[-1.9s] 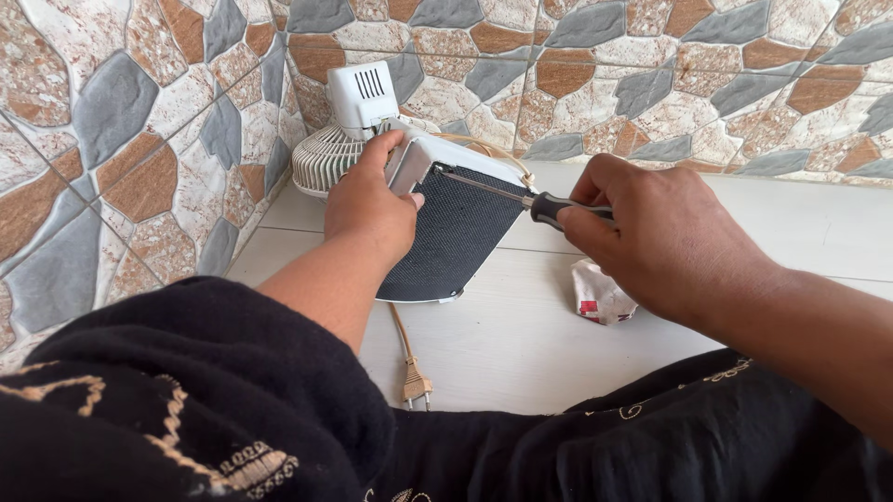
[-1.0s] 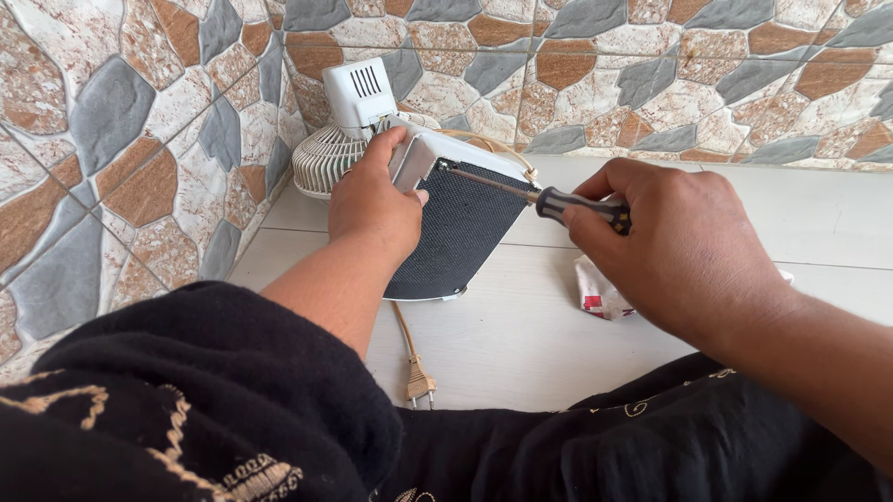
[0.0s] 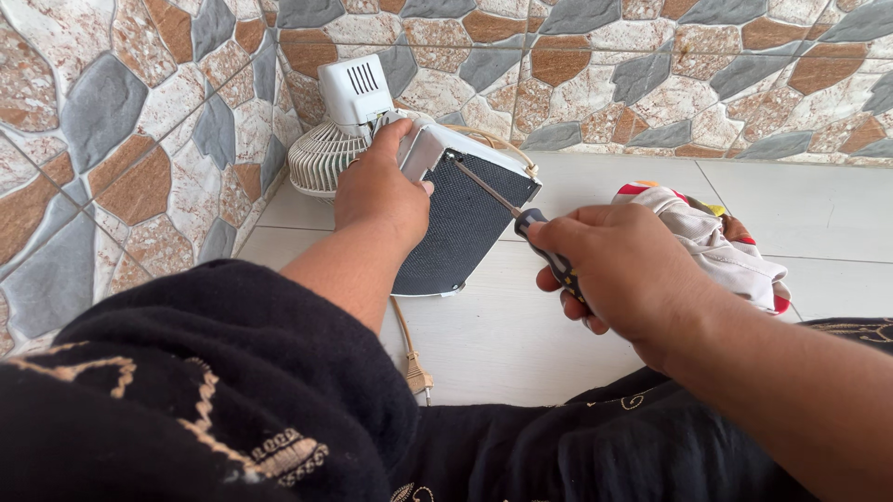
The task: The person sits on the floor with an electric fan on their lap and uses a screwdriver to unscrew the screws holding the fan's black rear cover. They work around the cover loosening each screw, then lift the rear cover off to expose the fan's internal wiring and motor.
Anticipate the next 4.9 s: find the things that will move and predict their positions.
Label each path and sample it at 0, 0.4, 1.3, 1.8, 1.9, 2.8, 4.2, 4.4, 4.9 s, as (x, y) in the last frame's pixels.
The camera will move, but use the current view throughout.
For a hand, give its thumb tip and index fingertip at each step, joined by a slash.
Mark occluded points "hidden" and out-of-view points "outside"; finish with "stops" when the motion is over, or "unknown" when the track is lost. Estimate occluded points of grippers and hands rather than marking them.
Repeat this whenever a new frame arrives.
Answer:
white electric fan with black base cover: (427, 188) (427, 185) (430, 179) (429, 177) (429, 176) stops
screwdriver with black and gray handle: (527, 222) (533, 210) (540, 203) (550, 187) (551, 190) (542, 200) (543, 194) (546, 195) (555, 195)
small metal screw: (451, 156) (450, 151) (458, 140) (454, 137) (457, 135) (458, 130) (462, 126) (463, 127) (471, 129)
left hand: (426, 190)/(404, 125) (426, 190)/(403, 123) (430, 181)/(408, 114) (428, 180)/(406, 114) (428, 179)/(405, 113) (428, 176)/(406, 110) (433, 171)/(410, 102) stops
right hand: (535, 228)/(538, 262) (541, 228)/(563, 229) (557, 211)/(566, 229) (572, 220)/(582, 206) (561, 214)/(571, 208) (552, 225)/(567, 212) (552, 201)/(563, 191) (555, 211)/(566, 188) (545, 230)/(561, 181)

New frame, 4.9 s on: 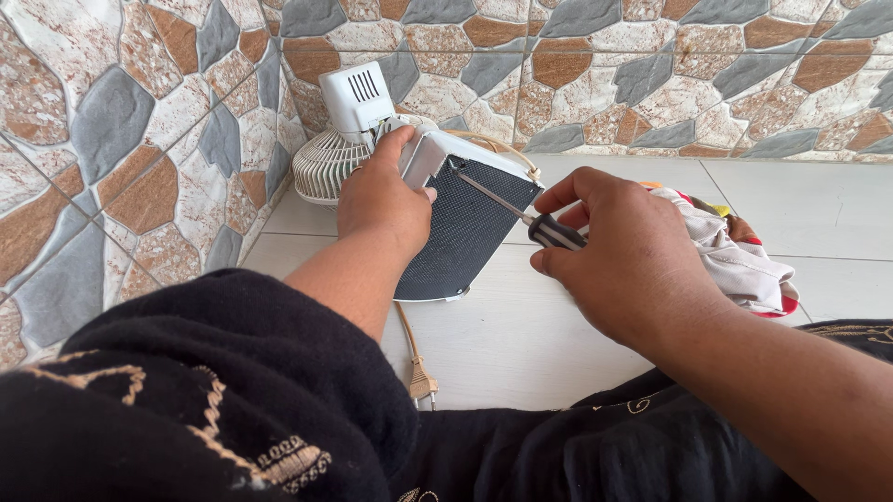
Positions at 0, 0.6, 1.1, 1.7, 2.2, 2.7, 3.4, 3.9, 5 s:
screwdriver with black and gray handle: (540, 227) (542, 233) (544, 236) (534, 229) (528, 222) (543, 238) (601, 262) (583, 274) (580, 295)
small metal screw: (456, 170) (456, 169) (523, 315) (523, 315) (523, 315) (523, 315) hidden hidden hidden
left hand: (431, 197)/(406, 131) (432, 197)/(407, 132) (431, 196)/(408, 132) (420, 196)/(400, 163) (487, 185)/(489, 194) (553, 215)/(546, 219) (611, 266)/(592, 274) (588, 273)/(565, 284) (536, 286)/(528, 291)
right hand: (530, 262)/(547, 213) (535, 266)/(549, 225) (540, 269)/(555, 229) (524, 256)/(549, 227) (515, 242)/(538, 223) (517, 260)/(548, 238) (589, 285)/(612, 262) (575, 282)/(591, 283) (570, 285)/(598, 255)

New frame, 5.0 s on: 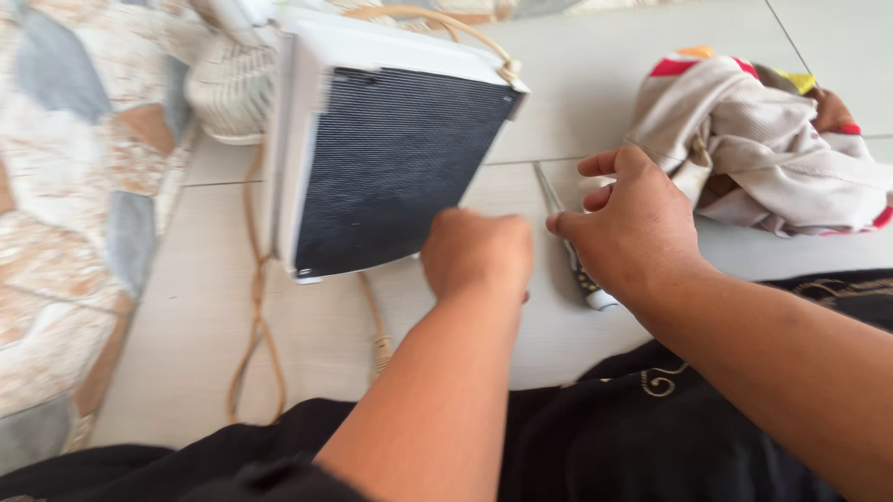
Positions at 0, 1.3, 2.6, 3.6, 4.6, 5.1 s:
white electric fan with black base cover: (356, 132) (370, 134) (359, 152) (321, 179) (311, 184) (320, 184)
left hand: (508, 242)/(498, 246) (299, 265)/(258, 214) (278, 115)/(151, 11) (287, 292)/(175, 227) (239, 266)/(150, 194) (262, 279)/(160, 199)
right hand: (555, 231)/(595, 181) (433, 214)/(470, 134) (398, 259)/(479, 252) (408, 276)/(440, 134) (393, 293)/(428, 222) (405, 293)/(420, 239)

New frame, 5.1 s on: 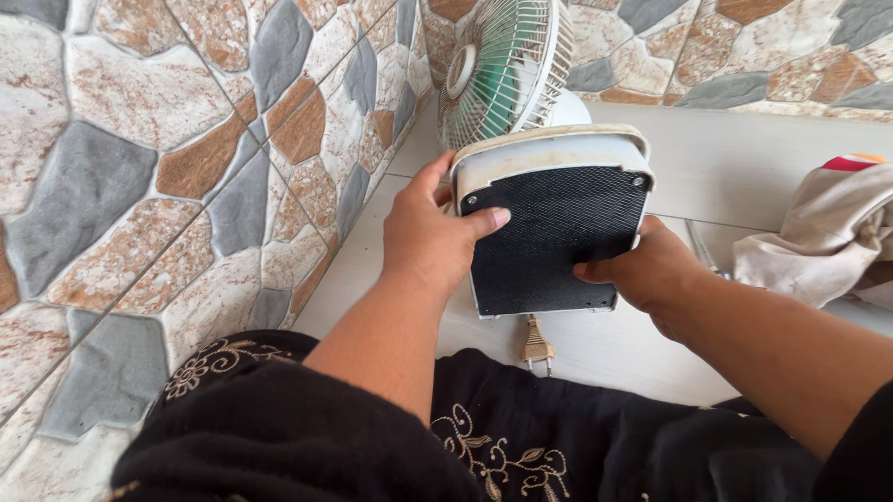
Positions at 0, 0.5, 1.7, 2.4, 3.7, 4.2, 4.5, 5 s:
screwdriver with black and gray handle: (712, 268) (712, 268) (712, 268) (712, 268) (743, 284) (760, 264) (782, 242) (763, 238)
left hand: (505, 221)/(448, 157) (503, 225)/(449, 183) (542, 172)/(485, 134) (779, 251)/(753, 225) (737, 273)/(714, 274) (746, 269)/(740, 263) (765, 248)/(750, 236) (754, 247)/(737, 227)
right hand: (575, 272)/(590, 238) (595, 246)/(622, 213) (638, 239)/(674, 185) (781, 262)/(816, 220) (750, 278)/(746, 280) (760, 275)/(761, 270) (784, 263)/(798, 239) (749, 264)/(773, 239)

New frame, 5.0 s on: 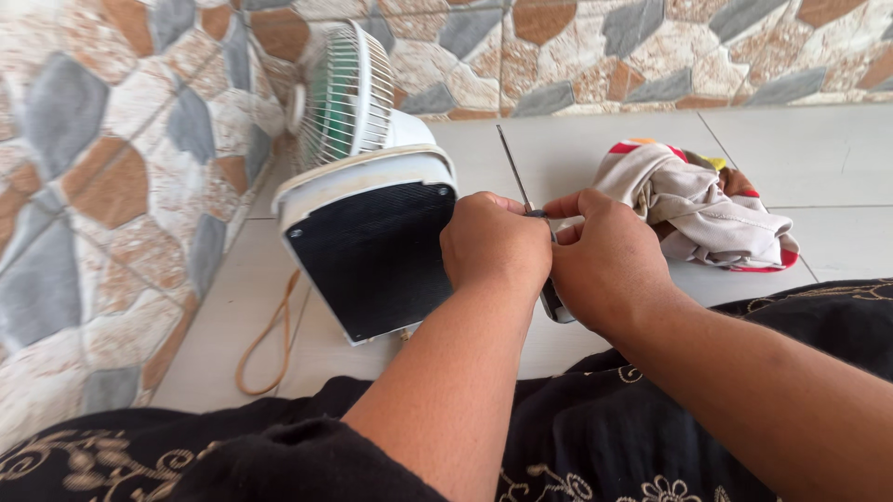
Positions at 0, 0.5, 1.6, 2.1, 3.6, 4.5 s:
screwdriver with black and gray handle: (539, 223) (497, 275) (501, 275) (504, 273) (506, 262) (534, 246)
left hand: (534, 232)/(523, 218) (498, 262)/(482, 270) (359, 237)/(330, 251) (327, 239)/(259, 216) (334, 235)/(299, 210) (346, 239)/(303, 208)
right hand: (530, 246)/(550, 222) (484, 290)/(514, 263) (502, 288)/(521, 289) (507, 281)/(520, 290) (519, 260)/(522, 291) (531, 270)/(542, 260)

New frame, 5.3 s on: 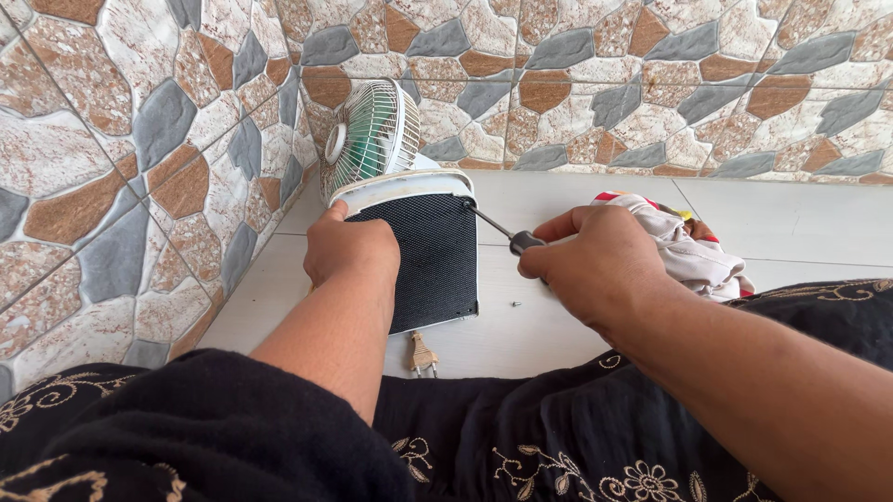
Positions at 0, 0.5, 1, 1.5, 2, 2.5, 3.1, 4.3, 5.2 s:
screwdriver with black and gray handle: (523, 244) (515, 245) (519, 247) (518, 258) (520, 250) (518, 250) (517, 252) (522, 259) (510, 258)
right hand: (526, 265)/(538, 254) (525, 245)/(523, 262) (521, 244)/(526, 255) (515, 270)/(525, 272) (514, 264)/(526, 258) (525, 252)/(525, 251) (533, 244)/(520, 265) (521, 256)/(520, 268) (504, 267)/(510, 254)

